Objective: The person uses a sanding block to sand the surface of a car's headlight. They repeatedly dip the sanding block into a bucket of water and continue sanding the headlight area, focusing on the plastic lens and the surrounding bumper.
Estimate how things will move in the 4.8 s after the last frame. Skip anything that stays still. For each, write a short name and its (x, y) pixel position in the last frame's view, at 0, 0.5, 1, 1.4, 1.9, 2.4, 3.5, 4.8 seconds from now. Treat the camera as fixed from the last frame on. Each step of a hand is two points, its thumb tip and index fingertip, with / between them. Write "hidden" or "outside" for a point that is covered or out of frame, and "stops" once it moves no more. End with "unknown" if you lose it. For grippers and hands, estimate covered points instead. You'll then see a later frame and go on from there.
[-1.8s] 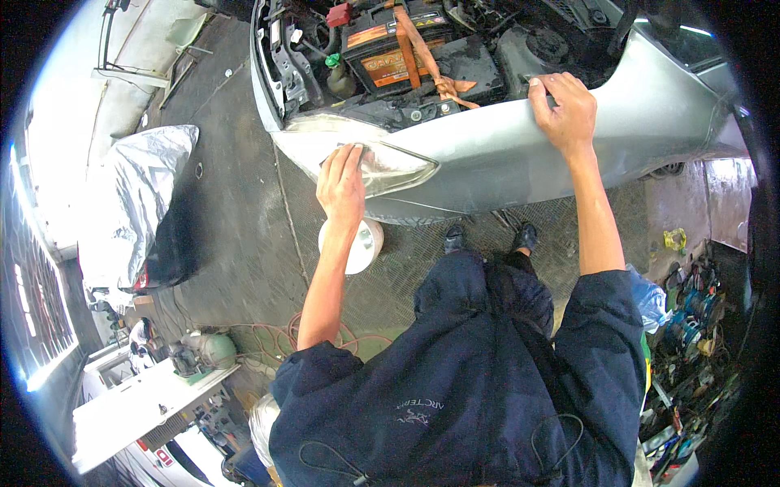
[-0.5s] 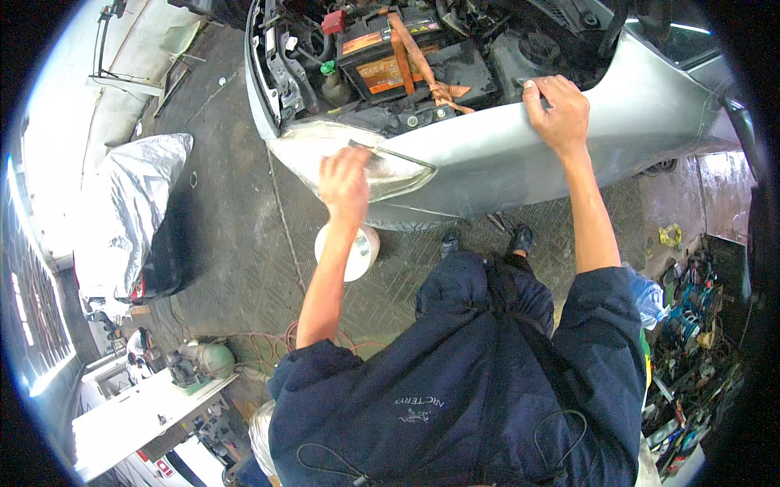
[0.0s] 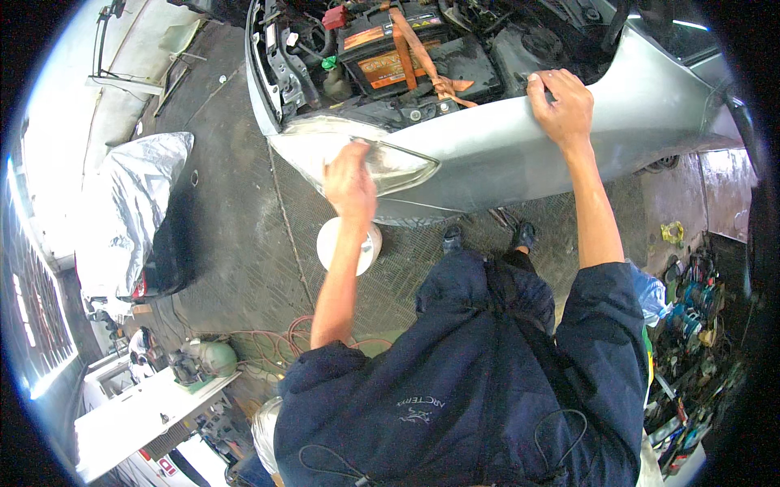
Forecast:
dark gray sanding block: (357, 147) (379, 158) (356, 159) (372, 160) (402, 176) (364, 169) (368, 179) (369, 162)
left hand: (363, 165)/(369, 148) (394, 176)/(392, 154) (361, 175)/(359, 157) (386, 168)/(366, 151) (425, 173)/(397, 159) (382, 163)/(371, 164) (385, 172)/(368, 163) (388, 162)/(361, 156)
right hand: (532, 77)/(536, 82) (534, 76)/(537, 81) (528, 77)/(533, 83) (524, 77)/(530, 84) (515, 82)/(520, 89) (506, 89)/(511, 94) (504, 84)/(510, 89) (506, 79)/(510, 79)

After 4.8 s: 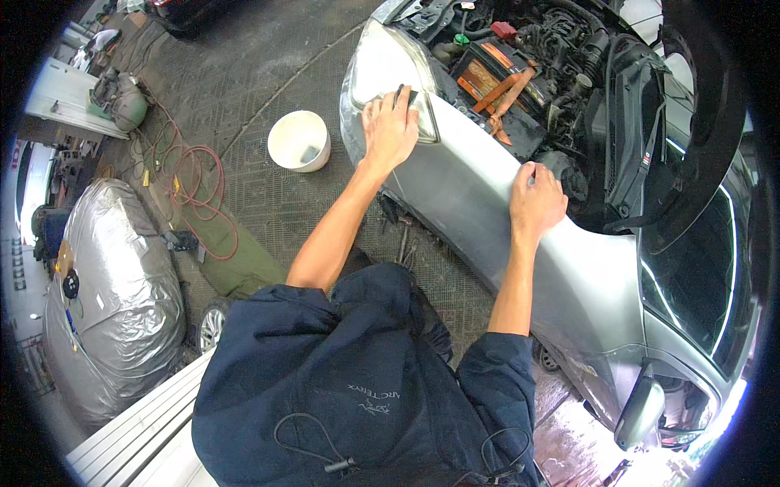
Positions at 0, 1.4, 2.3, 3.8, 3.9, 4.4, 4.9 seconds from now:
dark gray sanding block: (405, 97) (414, 111) (413, 124) (381, 105) (397, 117) (408, 94) (425, 126)
left hand: (413, 111)/(405, 89) (427, 118)/(419, 104) (420, 133)/(417, 116) (402, 129)/(398, 111) (415, 137)/(410, 118) (413, 119)/(409, 102) (426, 130)/(418, 112)

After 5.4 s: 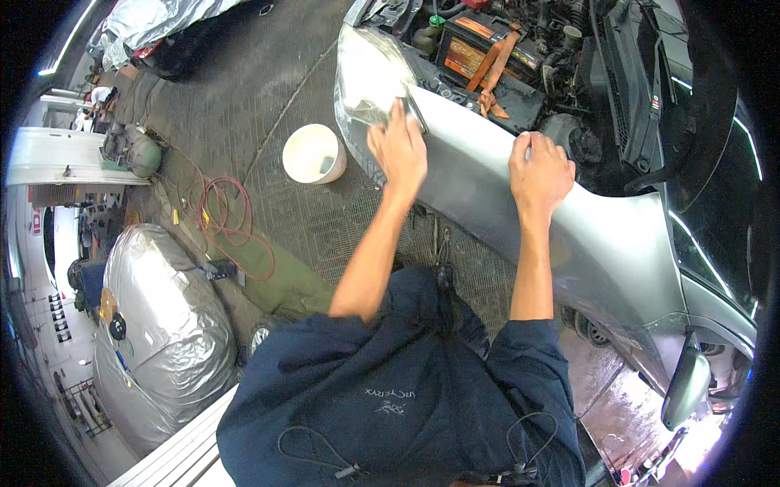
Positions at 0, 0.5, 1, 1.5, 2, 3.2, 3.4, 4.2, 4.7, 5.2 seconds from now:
dark gray sanding block: (401, 110) (397, 103) (391, 105) (395, 121) (400, 130) (389, 103) (377, 80) (372, 57) (354, 43) (361, 49)
left hand: (413, 121)/(399, 103) (402, 113)/(388, 99) (395, 119)/(390, 107) (407, 139)/(412, 118) (409, 144)/(417, 125) (395, 117)/(402, 97) (390, 90)/(391, 72) (382, 64)/(378, 56) (367, 49)/(366, 45) (382, 53)/(383, 45)
right hand: (528, 136)/(530, 144) (527, 135)/(529, 143) (527, 135)/(529, 144) (525, 135)/(527, 144) (526, 135)/(529, 145) (529, 136)/(531, 144) (528, 138)/(530, 147) (527, 138)/(528, 147) (533, 139)/(535, 148) (545, 149)/(550, 152)

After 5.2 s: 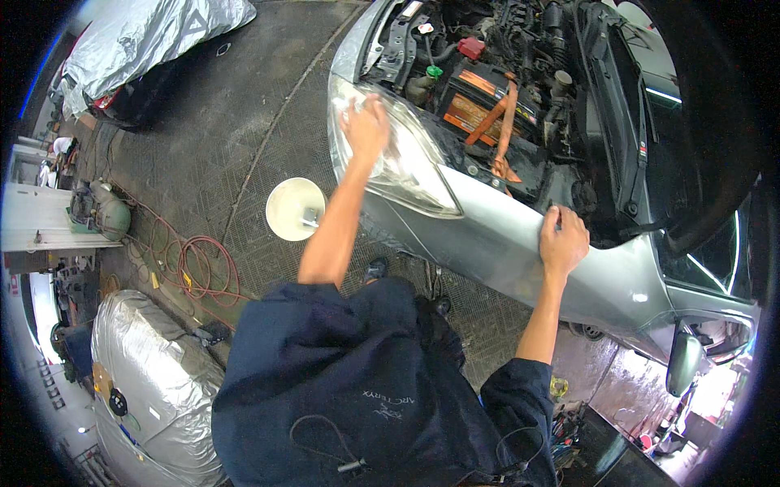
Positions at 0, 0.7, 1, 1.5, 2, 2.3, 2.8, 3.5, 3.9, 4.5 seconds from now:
dark gray sanding block: (366, 107) (345, 104) (389, 140) (361, 97) (348, 88) (391, 120) (367, 117) (402, 136) (377, 107) (306, 202)
left hand: (390, 113)/(387, 101) (356, 108)/(358, 99) (399, 140)/(408, 126) (379, 110)/(381, 98) (349, 105)/(353, 108) (392, 139)/(398, 120) (375, 138)/(386, 123) (407, 155)/(410, 137) (390, 125)/(387, 113) (293, 194)/(296, 186)
right hand: (557, 210)/(559, 210) (568, 215)/(569, 214) (569, 221)/(570, 220) (568, 217)/(569, 217) (567, 219)/(568, 219) (566, 216)/(567, 217) (567, 216)/(567, 217) (567, 215)/(568, 216) (564, 211)/(564, 214) (562, 219)/(561, 213)

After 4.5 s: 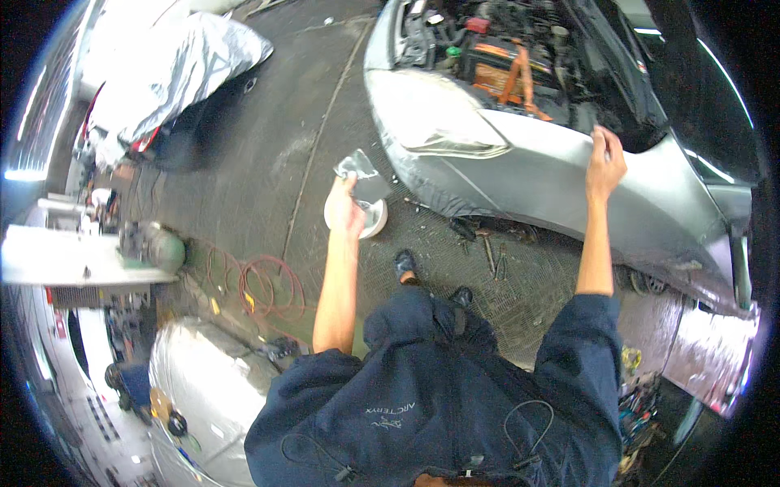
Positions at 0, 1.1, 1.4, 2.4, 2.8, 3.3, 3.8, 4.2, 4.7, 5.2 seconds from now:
dark gray sanding block: (362, 177) (348, 212) (348, 211) (364, 221) (353, 223) (415, 187) (494, 159) (483, 147) (446, 127) (461, 140)
left hand: (349, 170)/(350, 164) (393, 73)/(399, 70) (401, 67)/(407, 63) (430, 13)/(445, 2) (425, 25)/(441, 17) (413, 65)/(423, 65) (409, 72)/(418, 73) (410, 78)/(419, 76) (320, 89)/(323, 89) (344, 82)/(346, 85)
right hand: (588, 134)/(586, 131) (342, 217)/(346, 215) (343, 206)/(347, 205) (364, 224)/(364, 228) (357, 216)/(359, 213) (406, 186)/(429, 196) (474, 133)/(497, 150) (478, 131)/(497, 149) (449, 117)/(469, 135) (462, 127)/(483, 144)

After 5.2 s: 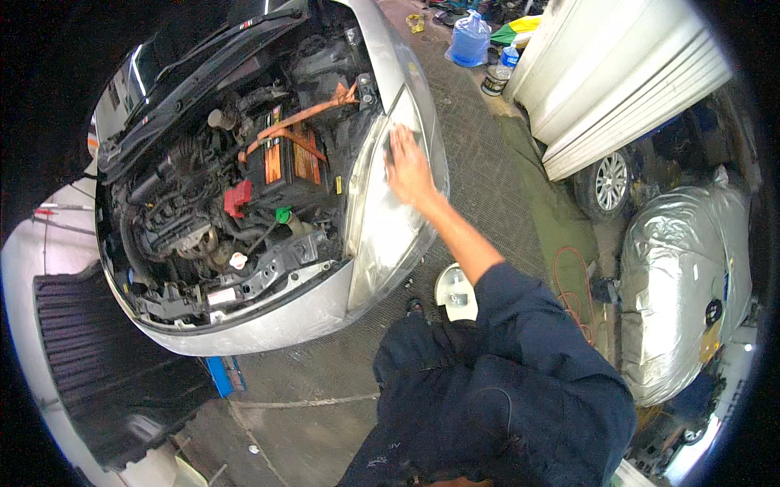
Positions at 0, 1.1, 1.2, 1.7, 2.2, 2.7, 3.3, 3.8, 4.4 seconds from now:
dark gray sanding block: (399, 150) (392, 148) (372, 187) (380, 156) (395, 116) (381, 145) (385, 135) (406, 164) (431, 79)
left hand: (345, 360)/(346, 358) (321, 360)/(325, 362) (319, 362)/(324, 365) (313, 367)/(319, 370) (304, 370)/(309, 376) (345, 160)/(334, 143) (341, 166)/(329, 162) (336, 167)/(325, 167) (334, 168)/(322, 168)
right hand: (384, 154)/(395, 126) (367, 164)/(387, 131) (360, 200)/(375, 161) (359, 167)/(378, 137) (369, 125)/(393, 107) (367, 146)/(384, 119) (372, 140)/(383, 112) (394, 170)/(405, 140) (434, 84)/(425, 76)

